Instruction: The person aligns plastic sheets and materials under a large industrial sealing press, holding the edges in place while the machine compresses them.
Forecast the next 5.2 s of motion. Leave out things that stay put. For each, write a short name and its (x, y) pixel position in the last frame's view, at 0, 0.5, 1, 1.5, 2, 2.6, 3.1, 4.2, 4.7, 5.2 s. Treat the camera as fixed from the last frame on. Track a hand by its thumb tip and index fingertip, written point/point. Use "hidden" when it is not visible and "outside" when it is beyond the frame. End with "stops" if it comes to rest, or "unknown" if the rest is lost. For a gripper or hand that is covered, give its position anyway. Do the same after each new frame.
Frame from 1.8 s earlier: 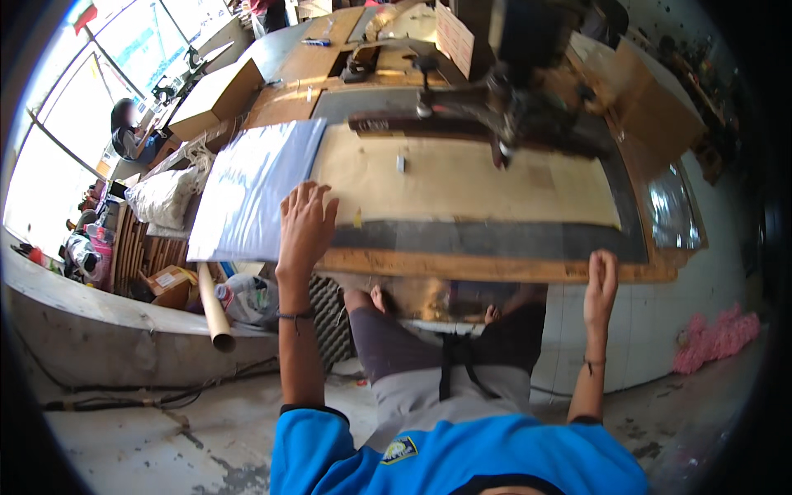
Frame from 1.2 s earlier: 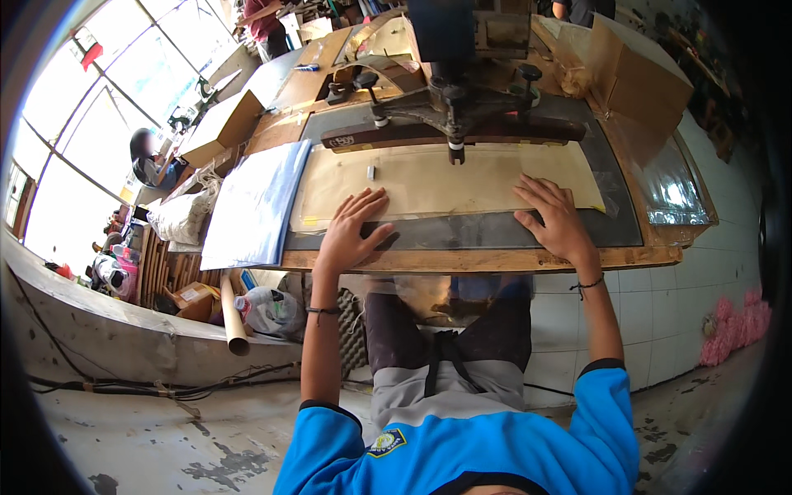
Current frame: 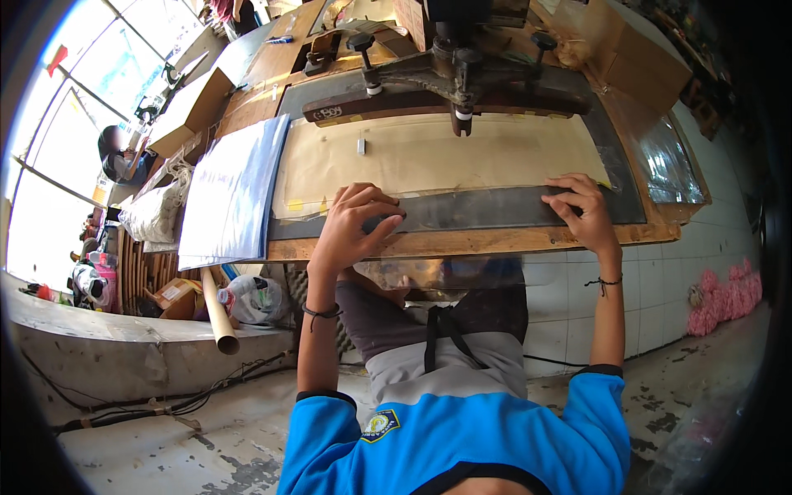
clear plastic sheet: (455, 238) (455, 230) (468, 230) (461, 240) (466, 240) (466, 241) (464, 239) (463, 217) (471, 219) (467, 223)
left hand: (398, 226)/(399, 203) (403, 219)/(401, 206) (405, 226)/(407, 212) (399, 228)/(401, 214) (400, 232)/(403, 216) (400, 226)/(402, 211) (399, 223)/(402, 211) (434, 174)/(426, 148) (427, 183)/(438, 162) (410, 184)/(421, 166)
right hand: (548, 205)/(543, 189) (543, 202)/(546, 192) (545, 209)/(547, 199) (542, 212)/(544, 204) (543, 210)/(546, 204) (545, 208)/(548, 203) (546, 208)/(547, 202) (515, 183)/(512, 153) (527, 170)/(518, 156) (508, 178)/(497, 164)

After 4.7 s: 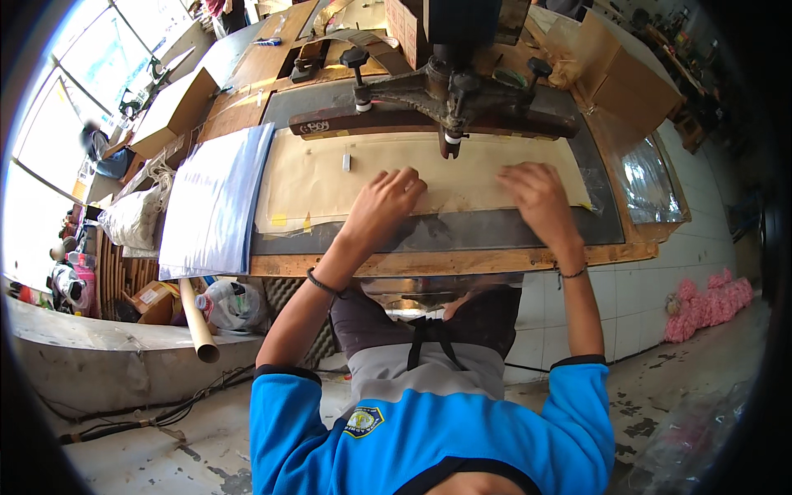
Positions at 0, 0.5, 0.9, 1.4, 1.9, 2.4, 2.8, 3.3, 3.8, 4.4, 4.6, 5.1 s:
clear plastic sheet: (452, 235) (448, 239) (445, 240) (443, 243) (441, 240) (448, 242) (443, 246) (440, 241) (441, 237) (439, 240) (440, 237) (437, 230)
left hand: (411, 201)/(423, 180) (394, 202)/(406, 184) (379, 230)/(393, 199) (409, 229)/(421, 198) (398, 218)/(388, 194) (441, 195)/(439, 195) (421, 202)/(418, 198) (363, 195)/(367, 192) (432, 227)/(432, 188) (377, 216)/(375, 185) (374, 215)/(372, 184) (419, 201)/(420, 169)
right hand: (511, 191)/(503, 177) (492, 198)/(482, 184) (504, 217)/(491, 201) (466, 235)/(466, 197) (489, 212)/(498, 199) (474, 190)/(473, 190) (480, 193)/(479, 195) (520, 185)/(517, 187) (470, 191)/(473, 172) (489, 217)/(496, 182) (490, 215)/(500, 180) (438, 207)/(442, 168)

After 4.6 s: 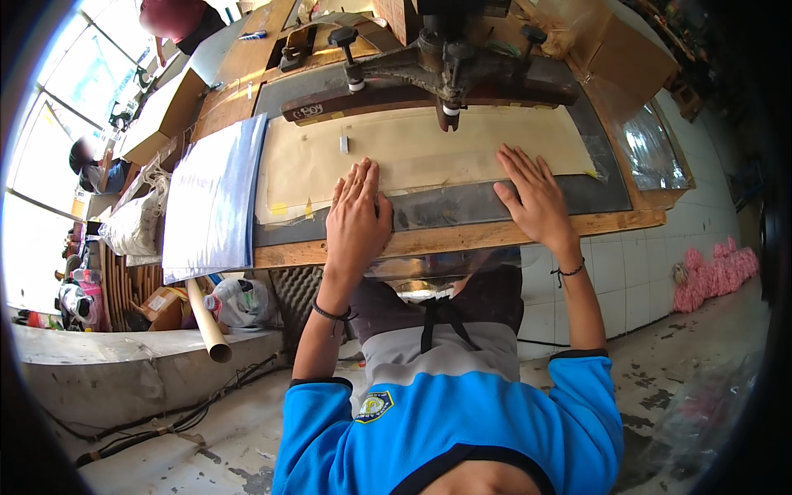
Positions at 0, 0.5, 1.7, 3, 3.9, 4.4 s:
clear plastic sheet: (445, 213) (442, 206) (441, 199) (445, 194) (445, 193) (441, 201)
left hand: (377, 195)/(372, 164) (422, 177)/(420, 145) (397, 167)/(382, 138) (368, 199)/(357, 169) (367, 192)/(360, 168) (366, 203)/(359, 178)
right hand: (495, 187)/(502, 152) (442, 182)/(443, 142) (495, 165)/(496, 137) (523, 155)/(522, 146) (521, 157)/(521, 144) (524, 169)/(523, 162)

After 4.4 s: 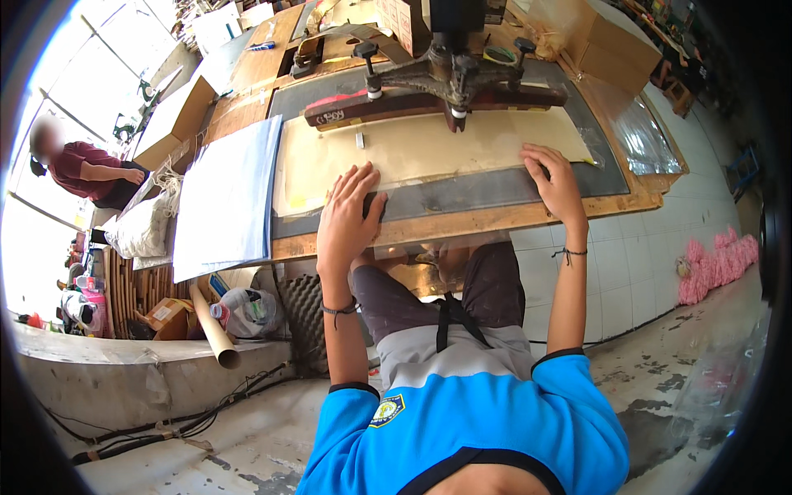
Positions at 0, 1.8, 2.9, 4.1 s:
left hand: (382, 196)/(374, 174) (401, 206)/(380, 166) (388, 206)/(383, 168) (391, 197)/(383, 166)
right hand: (527, 161)/(525, 155) (514, 170)/(513, 152) stops

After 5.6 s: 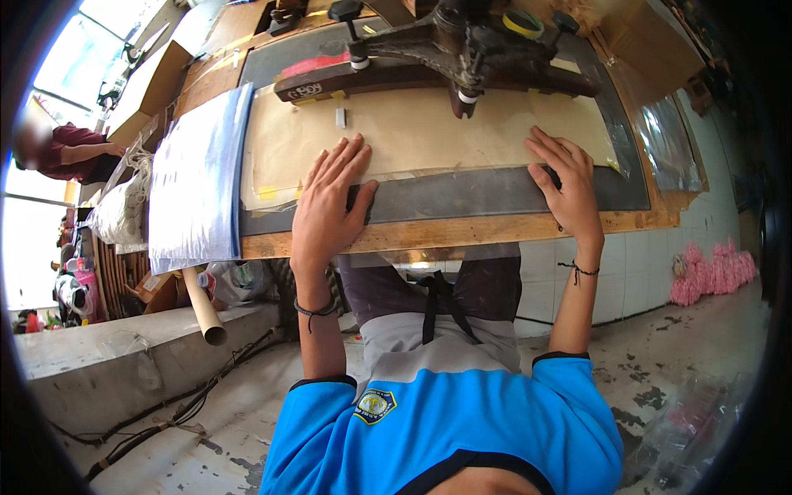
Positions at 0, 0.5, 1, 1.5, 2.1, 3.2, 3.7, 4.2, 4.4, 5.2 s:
clear plastic sheet: (452, 192) (451, 200) (451, 200) (456, 199) (460, 187) (466, 180) (464, 182) (455, 193) (445, 193) (457, 191)
left hand: (371, 184)/(366, 146) (373, 192)/(367, 154) (382, 187)/(372, 149) (385, 186)/(372, 147) (389, 175)/(372, 137) (391, 176)/(375, 143) (384, 177)/(374, 153) (371, 184)/(365, 160) (371, 186)/(364, 158) (453, 158)/(447, 103)

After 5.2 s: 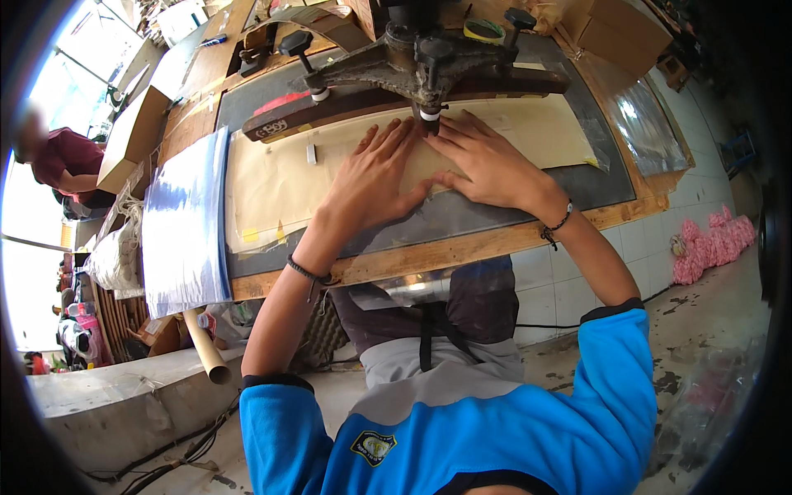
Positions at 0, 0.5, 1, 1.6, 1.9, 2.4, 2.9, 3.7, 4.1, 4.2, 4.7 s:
clear plastic sheet: (433, 210) (431, 214) (439, 216) (440, 219) (432, 221) (422, 221) (435, 216) (441, 222) (436, 220) (438, 223) (441, 231)
left hand: (425, 178)/(413, 124) (379, 184)/(365, 143) (383, 206)/(368, 165) (366, 229)/(361, 184) (336, 241)/(333, 193) (368, 218)/(371, 174) (335, 222)/(336, 186) (381, 236)/(381, 199) (386, 236)/(357, 195) (399, 239)/(372, 194) (381, 206)/(364, 170)
right hand: (439, 174)/(431, 133) (457, 180)/(453, 127) (490, 198)/(488, 142) (506, 192)/(505, 141) (523, 182)/(522, 136) (432, 222)/(421, 172) (523, 179)/(532, 134) (486, 207)/(493, 153) (506, 192)/(521, 149) (505, 203)/(515, 162) (492, 182)/(497, 146)

